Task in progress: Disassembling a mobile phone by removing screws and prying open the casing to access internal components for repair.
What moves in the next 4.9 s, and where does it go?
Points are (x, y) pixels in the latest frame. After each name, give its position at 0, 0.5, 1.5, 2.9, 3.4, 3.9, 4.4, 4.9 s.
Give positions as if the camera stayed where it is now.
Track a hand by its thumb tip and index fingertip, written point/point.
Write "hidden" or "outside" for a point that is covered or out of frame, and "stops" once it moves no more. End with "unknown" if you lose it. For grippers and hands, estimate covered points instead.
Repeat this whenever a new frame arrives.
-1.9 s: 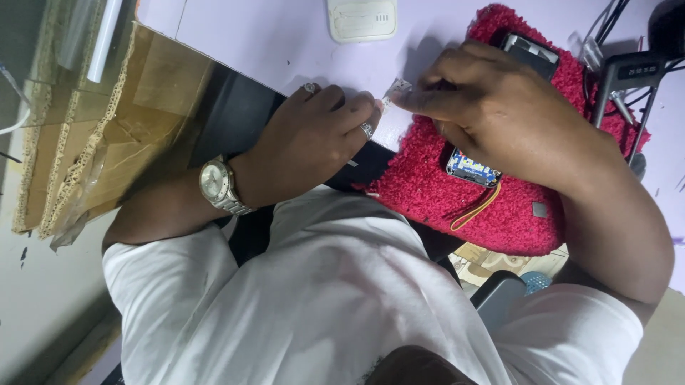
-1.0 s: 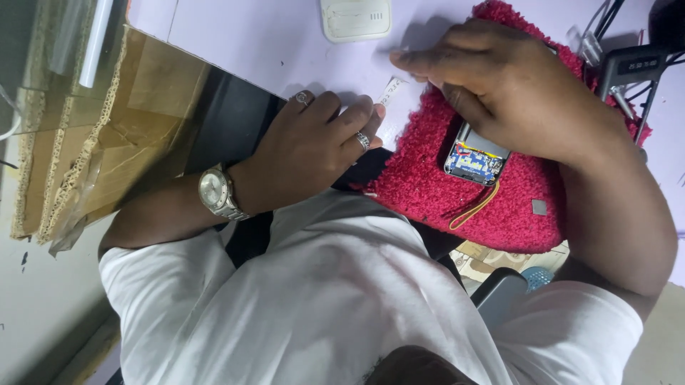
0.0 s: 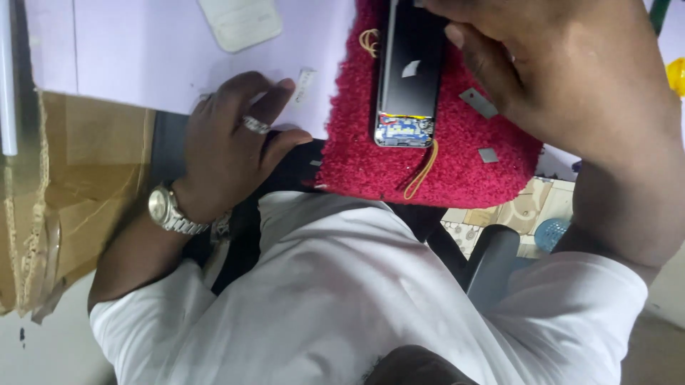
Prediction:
opened black phone with blue circuit board: (410, 66) (417, 71) (436, 109) (448, 125) (438, 146) (452, 161) (469, 135) (462, 133)
left hand: (310, 140)/(289, 85) (381, 125)/(361, 56) (386, 106)/(426, 72) (412, 123)/(443, 98) (404, 104)/(432, 142) (432, 182)/(431, 134) (426, 165)/(429, 112) (419, 150)/(433, 97)
right hand: (470, 23)/outside (429, 133)/(464, 50) (429, 175)/(491, 100) (501, 145)/(507, 95) (481, 149)/(489, 63) (489, 173)/(478, 64) (490, 152)/(496, 71) (480, 145)/(490, 66)

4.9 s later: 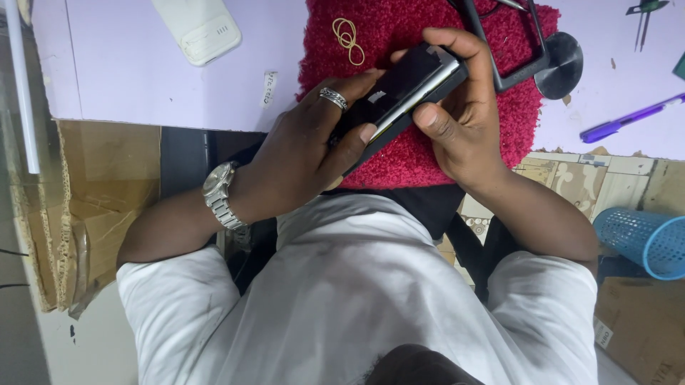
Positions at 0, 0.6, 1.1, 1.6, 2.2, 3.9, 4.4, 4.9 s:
opened black phone with blue circuit board: (398, 105) (398, 106) (399, 101) (404, 89) (425, 59) (398, 102) (400, 104) (397, 108)
green and black screwdriver: (645, 11) (645, 11) hidden hidden hidden hidden (603, 29) (525, 93)
left hand: (368, 129)/(376, 75) (371, 130)/(375, 76) (382, 142)/(380, 89) (376, 134)/(341, 64) (377, 150)/(386, 77) (402, 124)/(393, 60) (409, 144)/(392, 78) (403, 138)/(389, 82)
right hand: (421, 115)/(431, 35) (418, 113)/(429, 37) (414, 137)/(450, 18) (424, 132)/(464, 57) (439, 132)/(504, 58) unknown

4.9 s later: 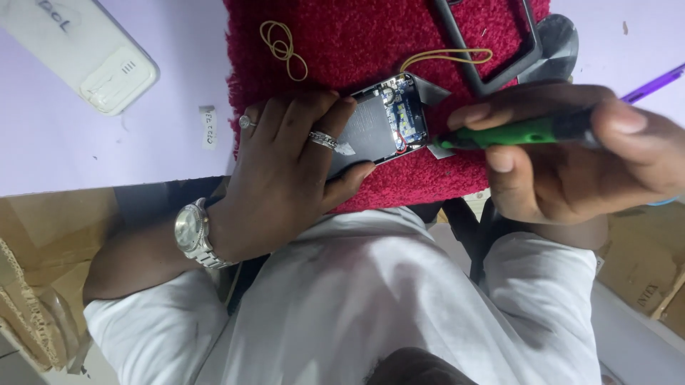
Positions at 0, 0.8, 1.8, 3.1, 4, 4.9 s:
green and black screwdriver: (514, 133) (460, 171) (472, 178) (476, 157) (485, 147) (485, 147)
right hand: (568, 128)/(486, 126) (423, 193)/(532, 194) (521, 185)/(529, 191) (469, 185)/(559, 169) (500, 153)/(567, 143) (510, 148)/(572, 142)

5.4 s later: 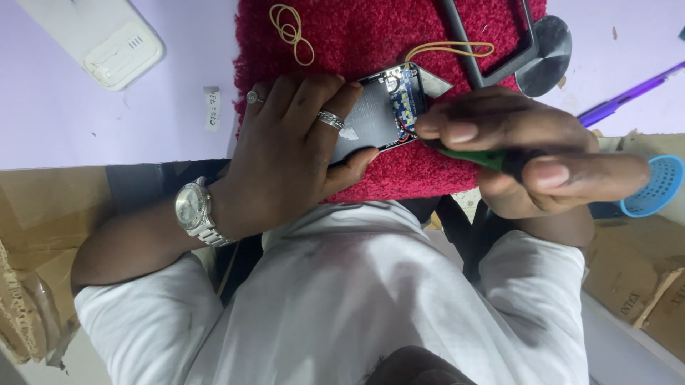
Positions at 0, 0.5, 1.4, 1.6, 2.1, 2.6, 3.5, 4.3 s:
opened black phone with blue circuit board: (362, 117) (364, 116) (362, 115) (361, 116) (389, 128) (389, 128) (358, 119) (360, 118)
green and black screwdriver: (482, 157) (482, 151) (486, 143) (497, 143) (567, 100) (551, 63) (519, 65) (478, 68)
left hand: (378, 150)/(355, 86) (376, 148)/(353, 87) (377, 148)/(351, 87) (376, 148)/(352, 85) (399, 112)/(394, 77) (334, 27)/(331, 51) (350, 44)/(339, 62) (367, 51)/(355, 56)
right hand: (490, 180)/(548, 166) (446, 180)/(552, 163) (469, 149)/(555, 142) (486, 154)/(592, 143) (577, 103)/outside (558, 73)/outside (526, 63)/(646, 45) (449, 85)/(558, 60)

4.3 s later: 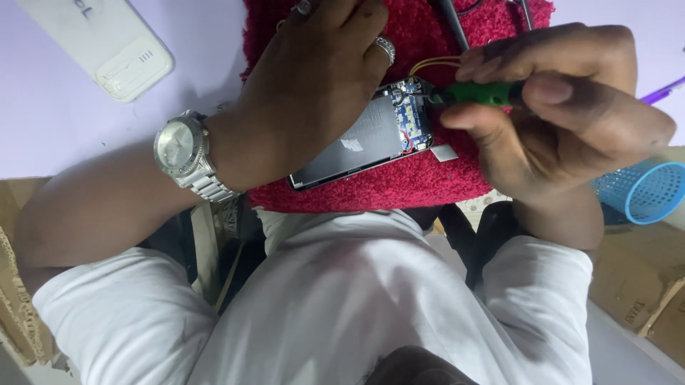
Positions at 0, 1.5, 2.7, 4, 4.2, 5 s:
green and black screwdriver: (479, 94) (498, 91) (517, 81) (560, 74) (589, 65) (487, 108)
left hand: (372, 68)/(360, 72) (367, 71)/(360, 73) (367, 70)/(360, 70) (404, 84)/(376, 74) (354, 36)/(352, 55) (367, 186)/(361, 108)
right hand: (451, 107)/(556, 91) (495, 105)/(592, 76) (516, 83)/(611, 65) (569, 79)/outside (609, 76)/(669, 53) (457, 105)/(480, 52)

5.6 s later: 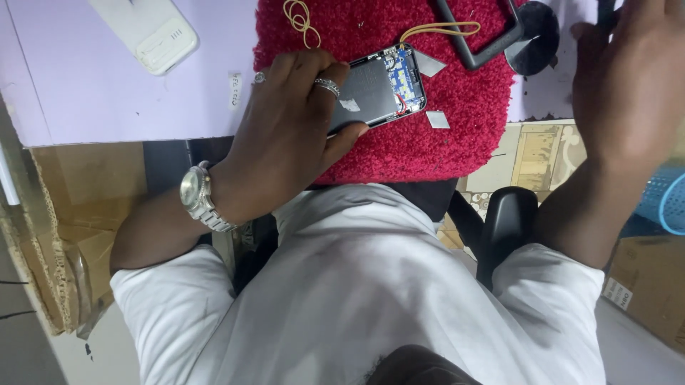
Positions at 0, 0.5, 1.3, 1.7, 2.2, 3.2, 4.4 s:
opened black phone with blue circuit board: (364, 93) (365, 90) (385, 102) (399, 116) (398, 117) (397, 122) (397, 116)
green and black screwdriver: (606, 15) (602, 11) (567, 35) stops
left hand: (364, 124)/(342, 72) (366, 124)/(336, 75) (384, 139)/(355, 75) (393, 154)/(376, 89) (379, 155)/(369, 94) (378, 156)/(372, 98) (379, 149)/(368, 93)
right hand: (586, 27)/outside (596, 6)/outside (413, 164)/(445, 38) (406, 173)/(425, 49) (402, 168)/(421, 72) (403, 169)/(415, 75) (401, 162)/(417, 72)

